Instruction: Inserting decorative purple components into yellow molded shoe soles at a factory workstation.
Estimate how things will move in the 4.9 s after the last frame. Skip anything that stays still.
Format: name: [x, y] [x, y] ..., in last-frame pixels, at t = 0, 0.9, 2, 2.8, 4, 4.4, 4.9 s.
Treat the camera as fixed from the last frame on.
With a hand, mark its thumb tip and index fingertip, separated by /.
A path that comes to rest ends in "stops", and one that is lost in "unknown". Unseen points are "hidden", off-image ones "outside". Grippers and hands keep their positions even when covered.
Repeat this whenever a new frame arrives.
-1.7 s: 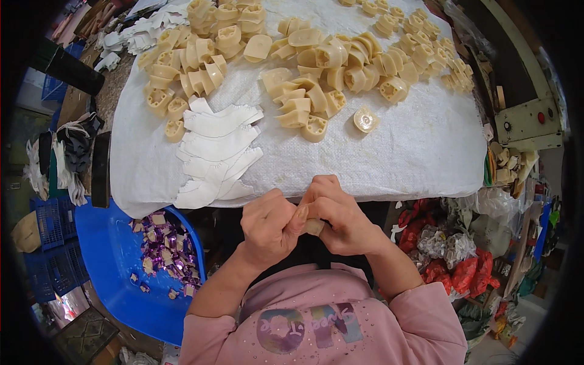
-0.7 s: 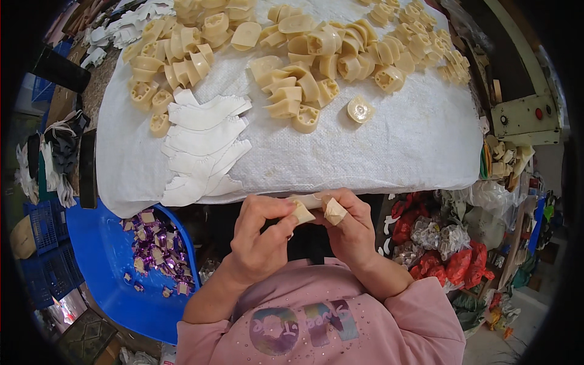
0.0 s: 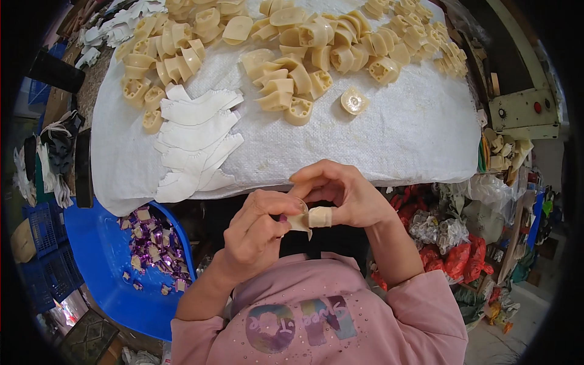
beige plastic shoe heel: [297, 219] [295, 202] [289, 211] [279, 202] [269, 196] [281, 193] [288, 206]
purple foil strip with white backing: [301, 212] [289, 198] [284, 193] [270, 196] [256, 188] [280, 184] [285, 218]
left hand: [290, 216]/[282, 226] [297, 205]/[289, 196] [275, 207]/[283, 169] [271, 199]/[271, 165] [236, 209]/[251, 144] [301, 228]/[260, 157] [289, 211]/[289, 180]
right hand: [306, 218]/[291, 177] [300, 203]/[300, 190] [293, 203]/[285, 180] [288, 207]/[268, 178] [303, 183]/[290, 156] [281, 201]/[284, 181] [295, 188]/[299, 191]

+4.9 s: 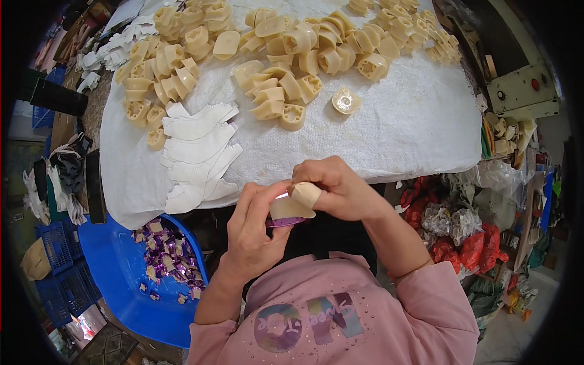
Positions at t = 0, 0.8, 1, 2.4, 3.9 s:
beige plastic shoe heel: [288, 209] [285, 201] [283, 199] [154, 275] hidden
purple foil strip with white backing: [287, 221] [291, 183] [283, 181] [155, 276] hidden
purple foil strip with white backing: hidden hidden hidden [188, 202] [304, 104]
left hand: [290, 214]/[286, 184] [306, 198]/[277, 186] [302, 194]/[273, 187] [154, 264]/[149, 264] [197, 207]/[173, 191]
right hand: [293, 191]/[299, 194] [308, 181]/[282, 180] [294, 187]/[279, 176] [221, 212]/[206, 205] [320, 126]/[326, 113]

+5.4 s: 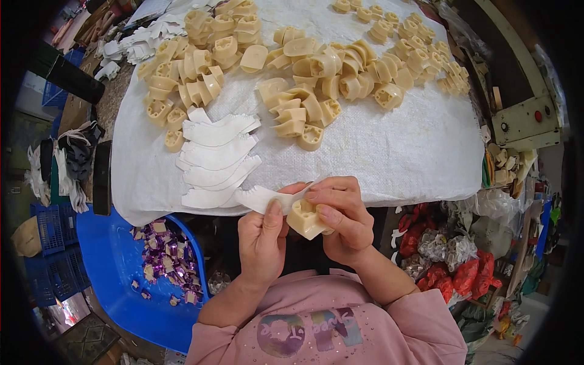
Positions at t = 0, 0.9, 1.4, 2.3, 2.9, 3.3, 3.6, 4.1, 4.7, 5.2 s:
beige plastic shoe heel: [307, 219] [301, 206] [300, 201] [314, 235] [304, 230] [316, 225] [313, 217] [310, 231] [310, 215] [309, 211]
purple foil strip with white backing: [269, 198] [276, 200] [292, 200] [299, 220] [321, 207] [322, 214] [320, 217] [310, 223] [302, 209] [321, 216]
left hand: [271, 200]/[297, 184] [259, 206]/[265, 191] [287, 209]/[288, 197] [308, 226]/[300, 228] [296, 233]/[293, 233] [304, 235]/[307, 230] [300, 228]/[302, 227] [302, 236]/[297, 239] [305, 217]/[302, 208] [308, 223]/[306, 218]
right hand: [312, 214]/[317, 209] [313, 212]/[312, 204] [311, 218]/[307, 211] [306, 237]/[306, 231] [332, 213]/[320, 201] [338, 221]/[320, 215] [329, 215]/[314, 210] [313, 224]/[305, 195] [318, 216]/[316, 203] [326, 225]/[319, 188]

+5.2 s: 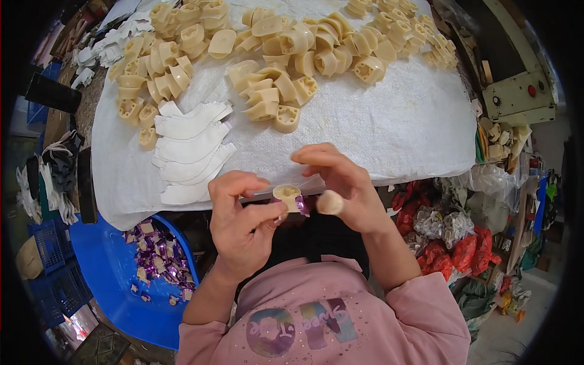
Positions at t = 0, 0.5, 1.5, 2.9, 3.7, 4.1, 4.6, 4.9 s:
beige plastic shoe heel: [288, 198] [288, 214] [283, 215] [280, 204] [279, 198] [269, 195] [267, 204] [197, 213]
purple foil strip with white backing: [299, 203] [278, 204] [272, 207] [283, 217] [283, 179] [278, 176] [267, 199] [195, 208]
left hand: [287, 212]/[284, 206] [282, 211]/[287, 169] [271, 206]/[262, 170] [286, 213]/[280, 183] [295, 195]/[265, 185] [291, 198]/[263, 180] [272, 212]/[262, 201] [193, 221]/[190, 215]
right hand: [307, 212]/[296, 172] [288, 227]/[284, 190] [288, 214]/[263, 190] [288, 192]/[284, 191] [297, 183]/[277, 172] [297, 187]/[279, 165] [269, 212]/[272, 190] [240, 212]/[235, 187]

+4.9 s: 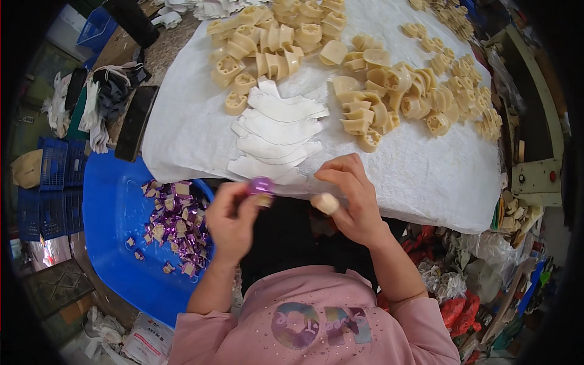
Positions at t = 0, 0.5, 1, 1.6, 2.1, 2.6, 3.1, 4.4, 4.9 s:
stack of white curved strips: [278, 134] [278, 134] [270, 123] [265, 131] [276, 151] [268, 149] [269, 148] [288, 156] [282, 170]
left hand: [254, 197]/[252, 191] [154, 214]/[142, 206] [307, 163]/[318, 138] [305, 171]/[315, 149] [311, 190]/[321, 174] [295, 185]/[311, 170] [297, 182]/[303, 168] [261, 149]/[267, 124] [270, 145]/[268, 132]
right hand: [312, 204]/[319, 180] [328, 151]/[321, 135] [329, 112]/[327, 112] [305, 114]/[288, 105] [290, 117]/[283, 114] [286, 118]/[264, 109] [283, 117]/[266, 114] [318, 135]/[299, 119] [296, 147]/[290, 135]

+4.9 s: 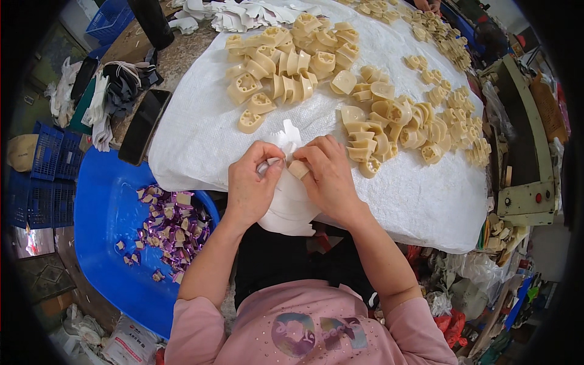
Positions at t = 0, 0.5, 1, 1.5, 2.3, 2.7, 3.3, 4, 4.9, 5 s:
beige plastic shoe heel: [369, 167] [369, 167] [369, 167] [369, 167] [369, 167] [377, 177] [383, 192] [381, 229] [359, 226] [361, 222]
purple foil strip with white backing: [287, 178] [296, 174] [298, 166] [436, 175] [330, 197] [322, 203] [336, 200] [338, 206] [327, 214] [335, 213]
stack of white curved strips: [288, 190] [295, 197] [297, 199] [298, 170] [290, 162] stops
left hand: [280, 165]/[279, 153] [285, 169]/[291, 142] [286, 169]/[292, 141] [273, 148]/[275, 135] [325, 201]/[333, 188] [312, 199]/[326, 192] [328, 196]/[341, 191] [331, 206]/[347, 195] [340, 224]/[348, 207] [346, 223]/[355, 204]
right hand: [304, 169]/[299, 157] [308, 177]/[307, 170] [310, 179]/[311, 168] [451, 190]/[452, 186] [375, 188]/[386, 182] [379, 182]/[386, 174] [389, 204]/[396, 189] [378, 232]/[397, 218] [357, 222]/[377, 217] [358, 223]/[376, 218]

